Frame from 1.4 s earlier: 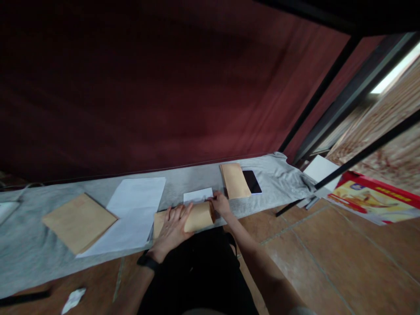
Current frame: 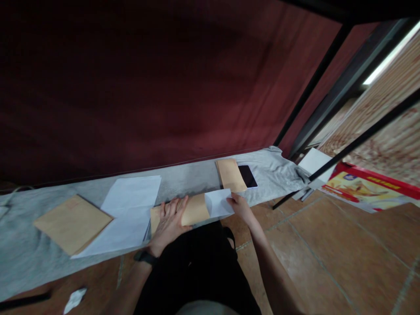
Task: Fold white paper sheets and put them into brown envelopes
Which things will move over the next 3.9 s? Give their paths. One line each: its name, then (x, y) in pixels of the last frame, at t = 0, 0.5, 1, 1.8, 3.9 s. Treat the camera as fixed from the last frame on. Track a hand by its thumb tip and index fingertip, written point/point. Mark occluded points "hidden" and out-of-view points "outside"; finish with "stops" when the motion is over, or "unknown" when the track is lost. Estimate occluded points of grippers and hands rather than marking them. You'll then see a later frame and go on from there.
brown envelope: (180, 214) (184, 213) (188, 213) (189, 212) (187, 191)
left hand: (190, 224)/(186, 197) (194, 224)/(193, 197) (197, 223)/(199, 197) (197, 224)/(201, 199) (180, 204)/(182, 197)
right hand: (228, 200)/(228, 204) (212, 204)/(212, 210) (211, 205)/(208, 210) (215, 205)/(214, 206) (204, 204)/(200, 198)

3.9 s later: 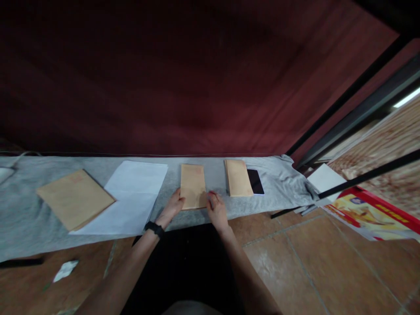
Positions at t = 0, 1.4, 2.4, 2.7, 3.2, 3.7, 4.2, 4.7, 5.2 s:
left hand: (185, 198)/(187, 191) (201, 191)/(204, 182) (190, 222)/(197, 209) (190, 222)/(197, 209) (190, 222)/(197, 210) (189, 220)/(197, 209) (188, 214)/(194, 209) (185, 208)/(188, 207) (185, 208)/(187, 208)
right hand: (209, 203)/(206, 196) (207, 205)/(201, 197) (201, 209)/(196, 202) (197, 207)/(192, 199) (189, 191)/(185, 182) (184, 183)/(180, 175) (197, 199)/(191, 195) (204, 204)/(200, 205) (188, 222)/(186, 211)

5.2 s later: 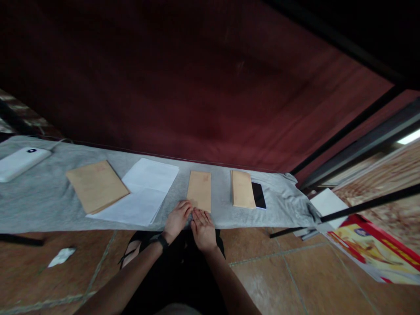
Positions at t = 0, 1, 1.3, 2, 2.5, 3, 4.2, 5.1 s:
left hand: (191, 209)/(193, 210) (198, 223)/(201, 211) (191, 223)/(194, 211) (197, 207)/(201, 199) (205, 182)/(209, 176) (206, 199)/(213, 193) (193, 228)/(195, 209) (191, 209)/(191, 199)
right hand: (193, 223)/(191, 212) (208, 221)/(205, 211) (208, 221)/(206, 211) (203, 222)/(200, 212) (203, 222)/(200, 210) (203, 222)/(199, 211) (208, 221)/(207, 211) (198, 220)/(198, 210)

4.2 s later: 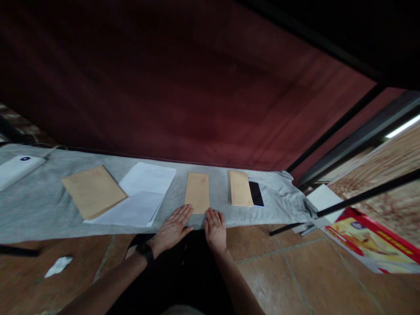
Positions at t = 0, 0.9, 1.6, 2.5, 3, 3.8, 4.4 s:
left hand: (191, 229)/(194, 210) (189, 210)/(189, 200) (199, 208)/(196, 200) (195, 197)/(199, 189) (205, 185)/(208, 178) (206, 213)/(211, 203) (204, 230)/(207, 215)
right hand: (206, 221)/(205, 211) (197, 220)/(196, 210) (206, 206)/(205, 214) (202, 221)/(199, 211) (203, 221)/(199, 210) (207, 223)/(202, 216) (206, 220)/(201, 211)

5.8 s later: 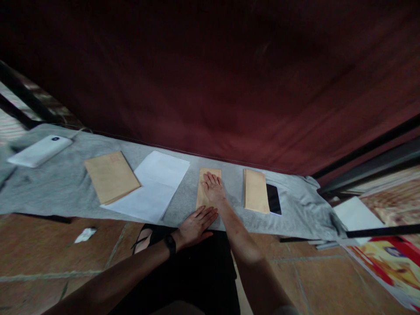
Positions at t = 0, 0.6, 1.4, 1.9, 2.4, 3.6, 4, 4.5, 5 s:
brown envelope: (209, 190) (209, 188) (210, 189) (210, 189) (212, 189) (211, 193) (217, 193) stops
left hand: (213, 234)/(219, 216) (213, 233)/(217, 216) (201, 230)/(203, 212) (202, 228)/(203, 213) (198, 213)/(198, 203) (205, 209)/(202, 207) (207, 205)/(210, 196) (221, 210)/(225, 201) (225, 204)/(229, 194)
right hand: (204, 184)/(204, 175) (207, 192)/(209, 182) (217, 219)/(219, 205) (222, 209)/(220, 207) (220, 205)/(223, 209) (227, 211)/(224, 216) (223, 212)/(224, 216) (224, 213)/(226, 217) (226, 213)/(225, 217)

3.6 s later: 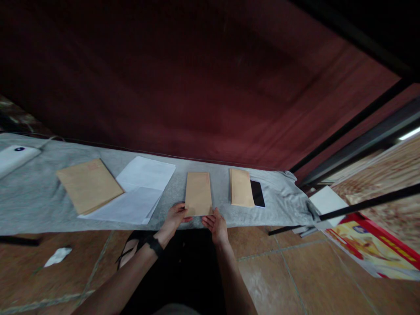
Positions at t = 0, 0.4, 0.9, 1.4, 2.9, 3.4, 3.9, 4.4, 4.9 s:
brown envelope: (198, 193) (204, 193) (204, 193) (205, 194) (240, 188) stops
white paper sheet: (140, 187) (140, 187) (140, 187) (140, 187) (140, 187) (136, 189) (137, 190) (171, 199) (185, 197)
left hand: (192, 209)/(189, 208) (194, 204)/(197, 196) (208, 209)/(212, 200) (212, 202)/(215, 193) (192, 214)/(193, 203) (157, 209)/(148, 199) (145, 210)/(150, 210) (191, 206)/(194, 203) (208, 206)/(207, 205)
right hand: (213, 209)/(211, 214) (210, 210)/(211, 214) (211, 211)/(214, 215) (213, 211)/(213, 215) (252, 201)/(254, 205) (221, 208)/(221, 203) (219, 210)/(218, 204) (219, 211)/(218, 204) (223, 203)/(219, 201)

